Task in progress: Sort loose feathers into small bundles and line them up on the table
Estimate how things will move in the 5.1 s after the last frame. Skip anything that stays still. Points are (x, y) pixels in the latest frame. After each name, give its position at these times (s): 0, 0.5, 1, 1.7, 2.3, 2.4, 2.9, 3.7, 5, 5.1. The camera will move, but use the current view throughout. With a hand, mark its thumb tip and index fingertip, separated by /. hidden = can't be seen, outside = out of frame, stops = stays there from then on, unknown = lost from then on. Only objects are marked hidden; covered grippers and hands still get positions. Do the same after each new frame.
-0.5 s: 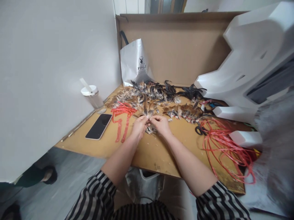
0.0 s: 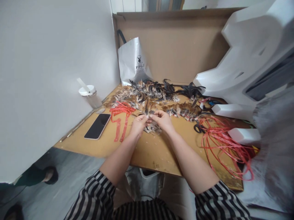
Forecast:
small bundle of brown feathers: (148, 110) (149, 111) (148, 110) (141, 107) (141, 107) (141, 107) (148, 110) (149, 110) (143, 107) (143, 107)
left hand: (150, 116)/(151, 118) (151, 119)/(153, 119) (153, 120)/(154, 121) (141, 112)/(143, 113) (142, 112)/(143, 112) (141, 112)/(143, 112) (149, 117)/(150, 117) (151, 118)/(152, 120) (143, 113)/(143, 114) (142, 113)/(142, 114)
right hand: (151, 116)/(153, 116) (151, 115)/(154, 116) (151, 116)/(156, 120) (148, 126)/(148, 128) (149, 129)/(149, 131) (149, 129)/(149, 130) (152, 115)/(152, 116) (152, 115)/(153, 116) (148, 128)/(148, 130) (149, 127)/(149, 128)

